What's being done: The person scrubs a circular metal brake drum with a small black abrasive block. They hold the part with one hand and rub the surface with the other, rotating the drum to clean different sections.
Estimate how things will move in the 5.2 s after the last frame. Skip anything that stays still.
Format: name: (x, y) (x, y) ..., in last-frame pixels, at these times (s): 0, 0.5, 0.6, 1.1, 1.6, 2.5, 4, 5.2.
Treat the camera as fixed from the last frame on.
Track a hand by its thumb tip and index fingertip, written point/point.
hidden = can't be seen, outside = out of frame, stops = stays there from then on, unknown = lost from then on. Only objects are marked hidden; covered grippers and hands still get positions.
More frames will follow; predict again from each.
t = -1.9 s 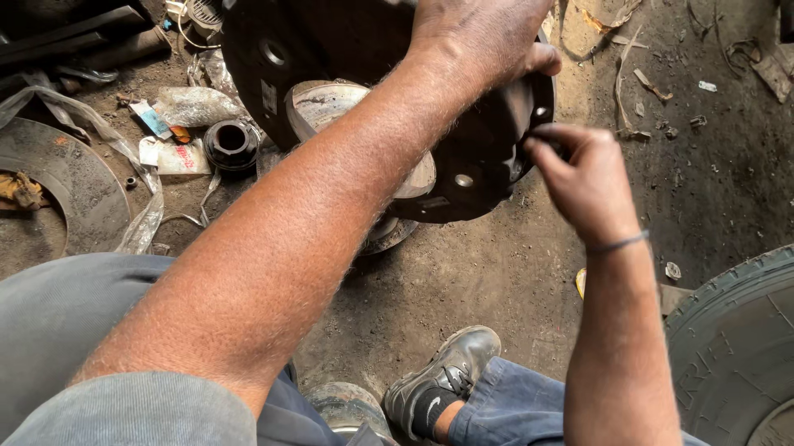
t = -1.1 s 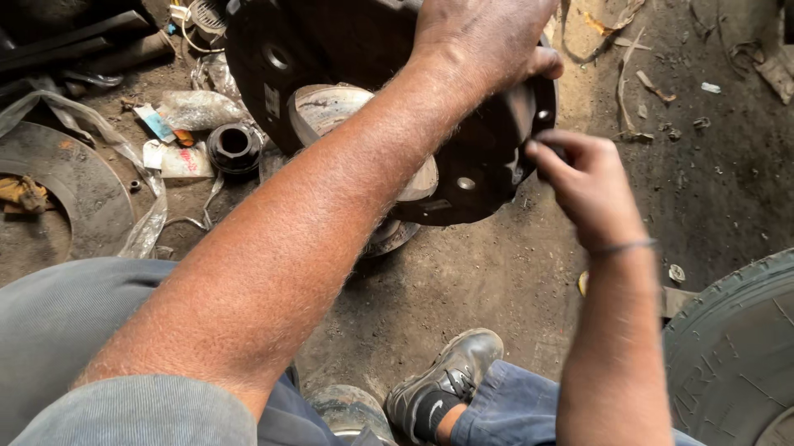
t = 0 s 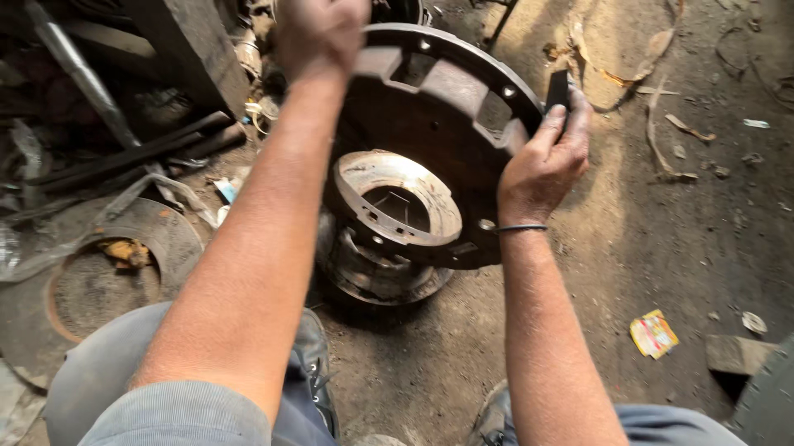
dark circular metal drum: (431, 149) (411, 153) (415, 152) (411, 158) (426, 172) (412, 161) hidden (420, 155)
small black abrasive block: (557, 94) (557, 102) (569, 119) (571, 137) (573, 154) hidden (547, 251) (528, 270)
left hand: outside (255, 45)/(289, 60) (265, 38)/(294, 49) (454, 49)/(429, 55) (321, 2)/(354, 30) (550, 77)/(497, 98) unknown
right hand: (563, 107)/(575, 86) (562, 120)/(571, 97) (572, 141)/(579, 118) (530, 237)/(529, 227) (584, 173)/(585, 154) (535, 250)/(535, 235) (562, 254)/(554, 239) (510, 263)/(512, 252)

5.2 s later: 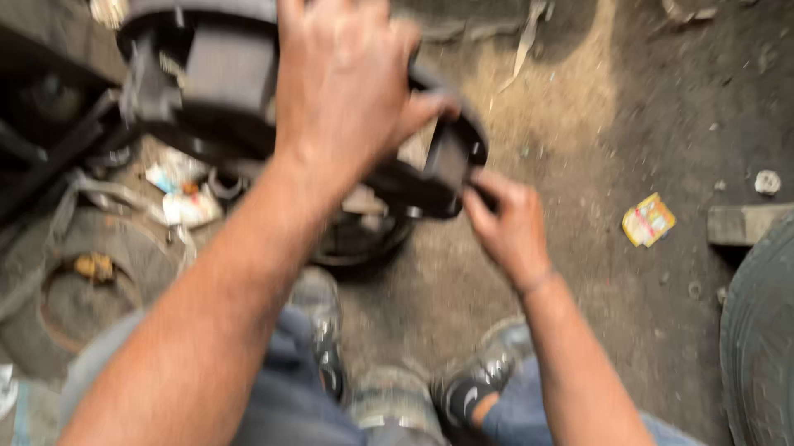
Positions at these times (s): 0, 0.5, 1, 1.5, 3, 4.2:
small black abrasive block: (484, 196) (472, 188) (473, 166) (471, 191) (481, 170) (465, 182)
left hand: (448, 109)/(394, 53) (437, 93)/(391, 45) (449, 82)/(395, 35) (442, 82)/(396, 43) (451, 78)/(405, 57) (450, 75)/(406, 57)
right hand: (461, 192)/(464, 177) (455, 175)/(454, 157) (462, 164)/(459, 150) (458, 180)/(456, 163) (467, 169)/(467, 152) (457, 176)/(455, 157)

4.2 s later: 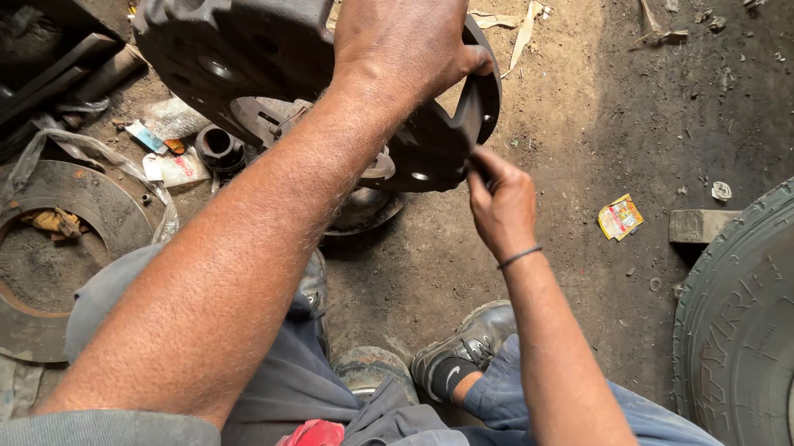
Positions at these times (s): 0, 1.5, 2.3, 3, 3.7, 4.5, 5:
small black abrasive block: (480, 171) (492, 177) (493, 167) (491, 173) (497, 154) (501, 149) (490, 177)
left hand: (485, 57)/(441, 32) (487, 63)/outside (487, 63)/(436, 12) (484, 56)/(437, 17) (488, 51)/(439, 14) (488, 66)/(441, 17) (487, 56)/outside
right hand: (473, 164)/(473, 145) (481, 180)/(484, 171) (477, 162)/(483, 163) (471, 162)/(496, 164) (476, 151)/(490, 154) (480, 142)/(492, 145) (470, 172)/(479, 174)

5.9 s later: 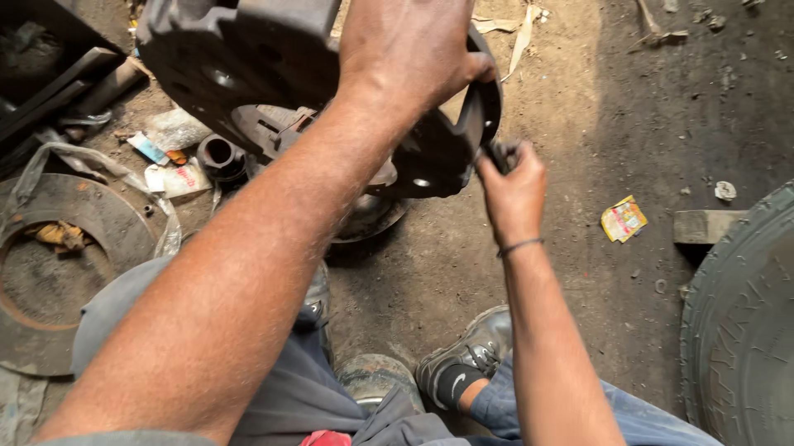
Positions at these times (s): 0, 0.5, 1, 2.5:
small black abrasive block: (498, 157) (495, 164) (493, 151) (530, 179)
left hand: (486, 66)/(441, 19) (480, 68)/(430, 25) (485, 58)/(437, 11) (488, 72)/(421, 34)
right hand: (479, 152)/(494, 154) (474, 160)/(495, 159) (475, 149)/(495, 145) (514, 163)/(530, 175)

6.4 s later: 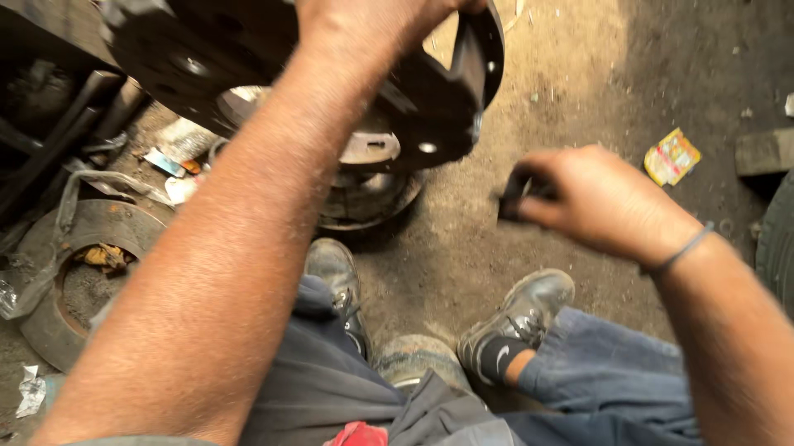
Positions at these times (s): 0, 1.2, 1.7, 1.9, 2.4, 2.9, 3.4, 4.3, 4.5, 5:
dark circular metal drum: (304, 56) (295, 45) (298, 37) (294, 33) (294, 34) (294, 35) (294, 41) (300, 37) (298, 36) (294, 33)
small black abrasive block: (515, 195) (494, 111) (496, 102) (494, 105) (484, 124) (496, 92) (492, 125) (499, 90) (491, 115) (488, 103)
left hand: outside (454, 8)/outside (468, 5)/outside outside outside (461, 10)/outside (462, 5)/outside outside outside (468, 3)/outside
right hand: (513, 212)/(514, 188) (476, 118)/(489, 117) (474, 110)/(487, 102) (476, 122)/(495, 111) (466, 127)/(487, 121) (476, 98)/(490, 98) (471, 126)/(479, 125) (481, 94)/(491, 90) (474, 126)/(482, 134) (470, 124)/(484, 115)

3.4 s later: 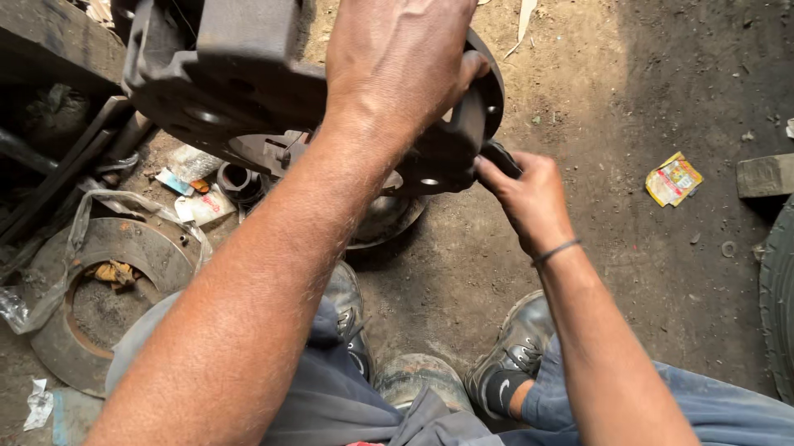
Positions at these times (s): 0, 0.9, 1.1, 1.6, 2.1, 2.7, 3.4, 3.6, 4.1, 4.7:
small black abrasive block: (500, 157) (508, 122) (500, 147) (497, 135) (521, 162) (503, 141) (504, 126) (500, 158) (506, 125) (506, 130)
left hand: (473, 51)/outside (482, 43)/(446, 17) (476, 46)/(443, 6) (479, 49)/(442, 22) (474, 43)/(437, 17) (476, 46)/(442, 2) (477, 48)/(443, 23) (473, 46)/(443, 2) (484, 41)/(445, 22) (476, 51)/(440, 14)
right hand: (479, 158)/(488, 156) (490, 126)/(500, 122) (482, 157)/(490, 163) (479, 154)/(493, 145) (504, 171)/(526, 157) (481, 149)/(493, 154) (486, 134)/(499, 132) (478, 153)/(491, 143) (490, 123)/(498, 123) (486, 138)/(494, 131)

